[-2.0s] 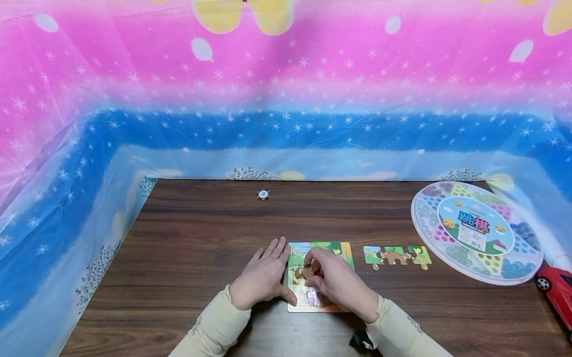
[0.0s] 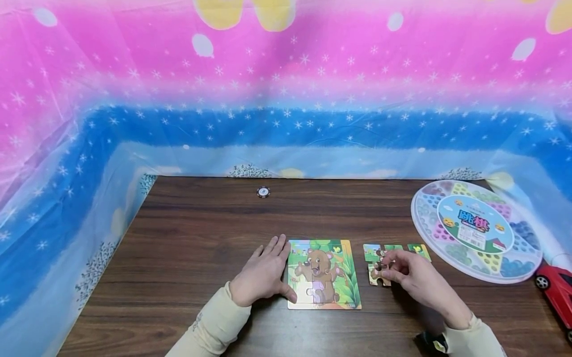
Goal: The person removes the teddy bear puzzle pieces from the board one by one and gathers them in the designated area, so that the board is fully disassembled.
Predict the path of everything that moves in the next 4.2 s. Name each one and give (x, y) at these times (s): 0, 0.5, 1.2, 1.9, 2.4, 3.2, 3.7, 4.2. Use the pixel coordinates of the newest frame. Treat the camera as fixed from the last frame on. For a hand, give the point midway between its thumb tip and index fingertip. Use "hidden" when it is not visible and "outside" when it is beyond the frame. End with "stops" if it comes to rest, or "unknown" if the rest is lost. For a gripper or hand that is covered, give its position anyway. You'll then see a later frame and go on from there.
right hand: (371, 266) (371, 267) (372, 269) (371, 270) (360, 265) (314, 269) stops

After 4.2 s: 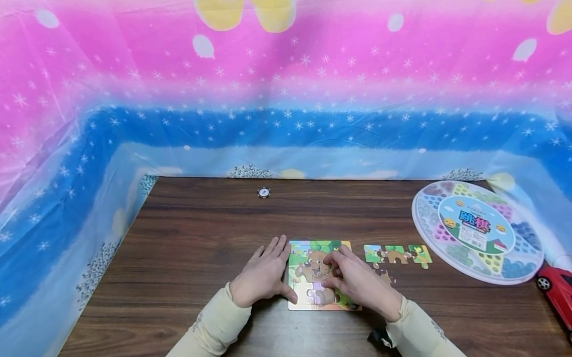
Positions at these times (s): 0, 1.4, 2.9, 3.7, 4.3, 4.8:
brown puzzle piece with bear face and chest: (321, 272) (321, 269) (319, 268) (338, 263) (383, 265) (404, 272)
right hand: (316, 270) (316, 268) (314, 270) (330, 258) (373, 257) (394, 263)

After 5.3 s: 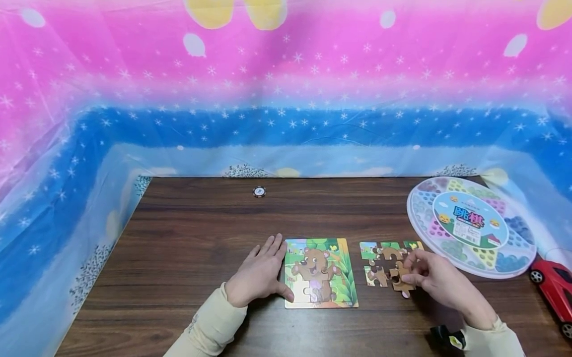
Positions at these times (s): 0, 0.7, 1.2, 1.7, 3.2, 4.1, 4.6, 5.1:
right hand: (392, 269) (388, 269) (388, 269) (388, 269) (389, 270) (356, 259) (335, 260) (328, 267)

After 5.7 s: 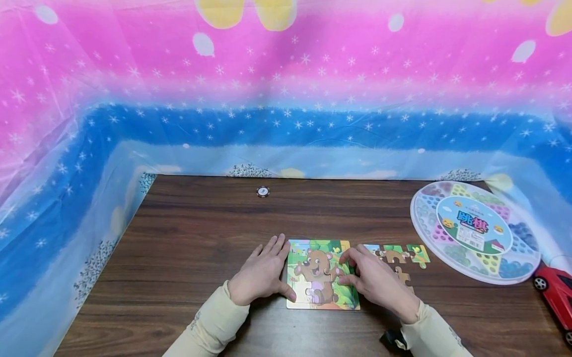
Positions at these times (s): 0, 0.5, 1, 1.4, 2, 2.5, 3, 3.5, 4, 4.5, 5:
puzzle piece with bear paw and green leaves: (341, 273) (342, 272) (341, 272) (340, 271) (339, 271) (337, 271) (346, 270) (400, 261) (427, 280) (428, 285) (427, 284)
right hand: (331, 268) (332, 268) (332, 268) (331, 268) (330, 268) (329, 269) (339, 266) (393, 252) (415, 267) (414, 271) (419, 274)

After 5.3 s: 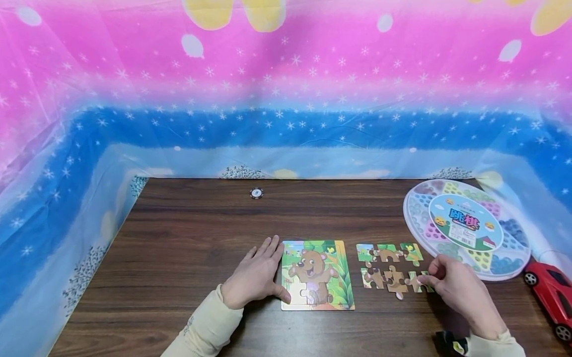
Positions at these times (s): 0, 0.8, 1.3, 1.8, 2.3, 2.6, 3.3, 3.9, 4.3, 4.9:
right hand: (412, 273) (410, 272) (410, 270) (406, 263) (385, 260) (361, 263) (289, 282) (290, 295) (288, 289) (289, 287)

